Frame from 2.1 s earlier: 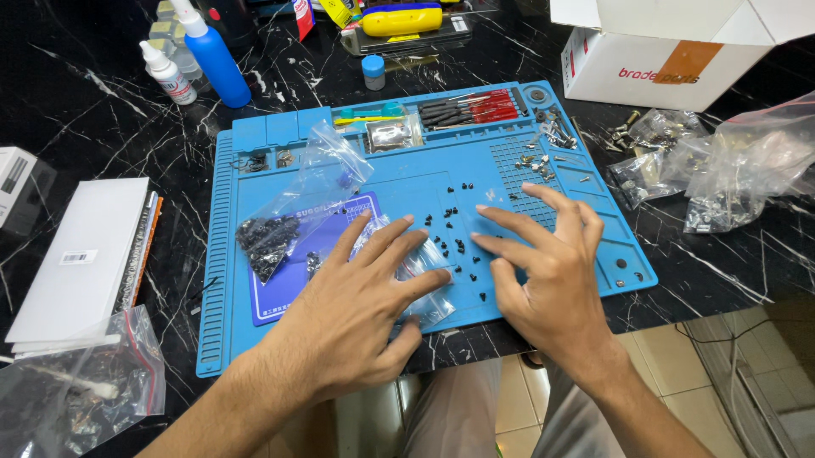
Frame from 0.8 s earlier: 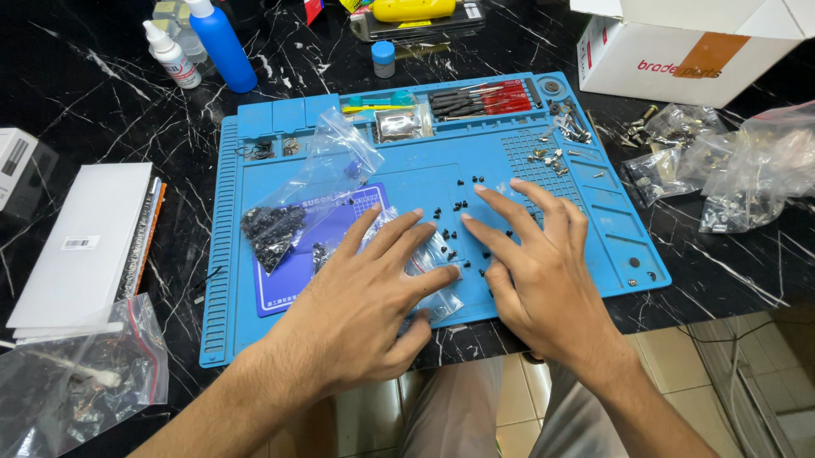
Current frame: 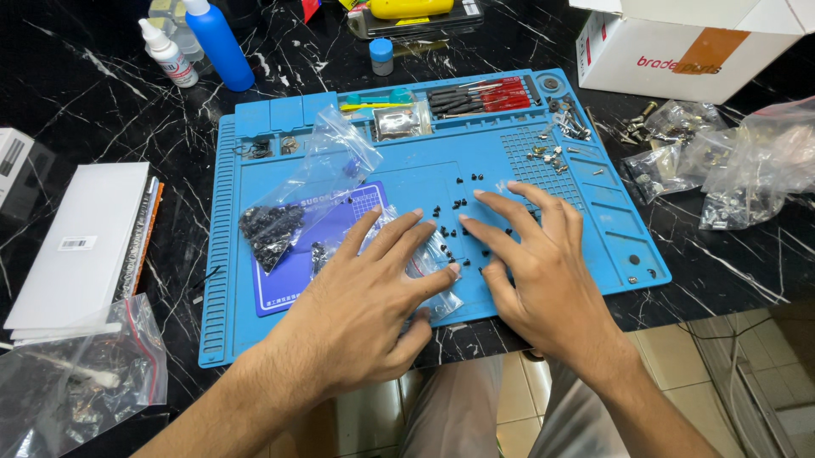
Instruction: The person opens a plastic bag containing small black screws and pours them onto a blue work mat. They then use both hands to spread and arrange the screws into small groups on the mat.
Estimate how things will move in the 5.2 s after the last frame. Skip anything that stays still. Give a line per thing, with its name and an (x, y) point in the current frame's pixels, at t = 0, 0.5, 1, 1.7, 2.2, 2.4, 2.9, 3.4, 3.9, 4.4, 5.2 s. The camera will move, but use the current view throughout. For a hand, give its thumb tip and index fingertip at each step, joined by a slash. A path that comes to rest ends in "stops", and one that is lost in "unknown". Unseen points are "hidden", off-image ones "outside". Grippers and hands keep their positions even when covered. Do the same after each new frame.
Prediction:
bunch of small black screws: (455, 239) (452, 239) (449, 243) (445, 246) (447, 237) (445, 238) (441, 245) (440, 251) (441, 254) (450, 252) (450, 252)
left hand: (420, 317)/(453, 277) (420, 318)/(451, 278) (423, 318)/(453, 278) (422, 317)/(453, 277) (419, 317)/(449, 279) (419, 318)/(449, 279) (420, 316)/(449, 280) (421, 317)/(447, 281) (421, 315)/(449, 280) (421, 314)/(449, 279) (439, 250)/(432, 240)
right hand: (497, 256)/(464, 225) (486, 262)/(450, 225) (495, 268)/(450, 230) (486, 263)/(447, 234) (474, 246)/(461, 199) (480, 250)/(455, 215) (478, 257)/(447, 230) (469, 270)/(434, 234) (474, 260)/(445, 222) (508, 247)/(470, 232) (477, 256)/(454, 240)

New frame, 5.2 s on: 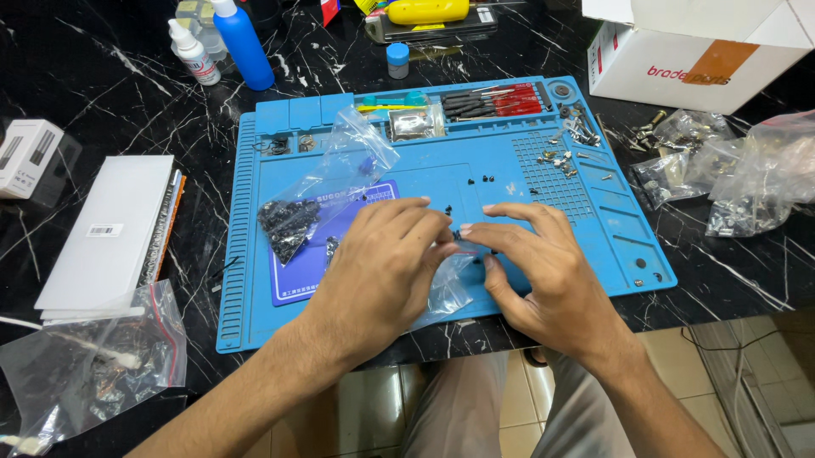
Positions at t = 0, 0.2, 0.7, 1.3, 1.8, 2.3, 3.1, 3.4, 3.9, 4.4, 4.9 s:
small clear zip bag: (448, 261) (446, 237) (458, 250) (456, 268) (435, 277) (440, 283) (438, 283) (441, 284) (441, 285) (437, 277) (439, 275)
left hand: (453, 248)/(446, 238) (442, 216)/(435, 218) (460, 246)/(453, 249) (470, 281)/(462, 259) (383, 267)/(430, 252) (408, 281)/(434, 268) (443, 294)/(445, 271) (446, 303)/(457, 281) (447, 309)/(450, 292) (441, 305)/(460, 286) (441, 308)/(462, 283)
right hand: (489, 256)/(467, 239) (493, 252)/(482, 218) (473, 269)/(474, 218) (471, 262)/(471, 240) (483, 246)/(485, 231) (469, 264)/(471, 261) (468, 267)/(466, 263) (478, 257)/(474, 249) (446, 259)/(447, 246) (481, 255)/(483, 225) (514, 225)/(515, 232)

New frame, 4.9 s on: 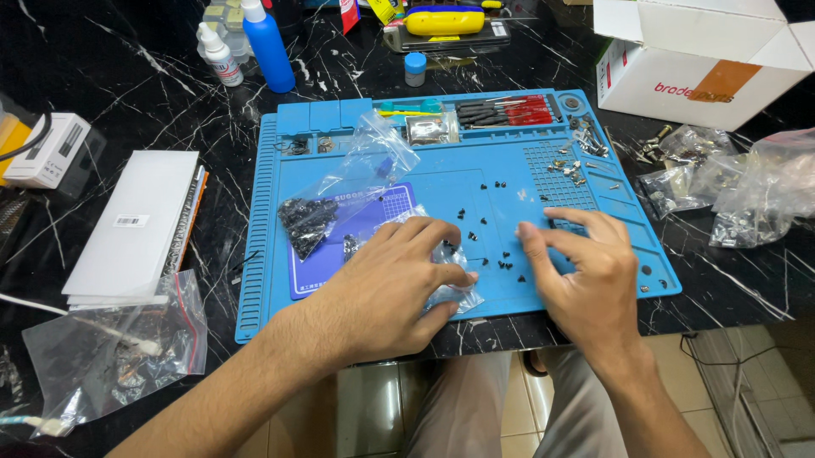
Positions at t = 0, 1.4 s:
right hand: (525, 230)/(524, 237) (499, 243)/(500, 226)

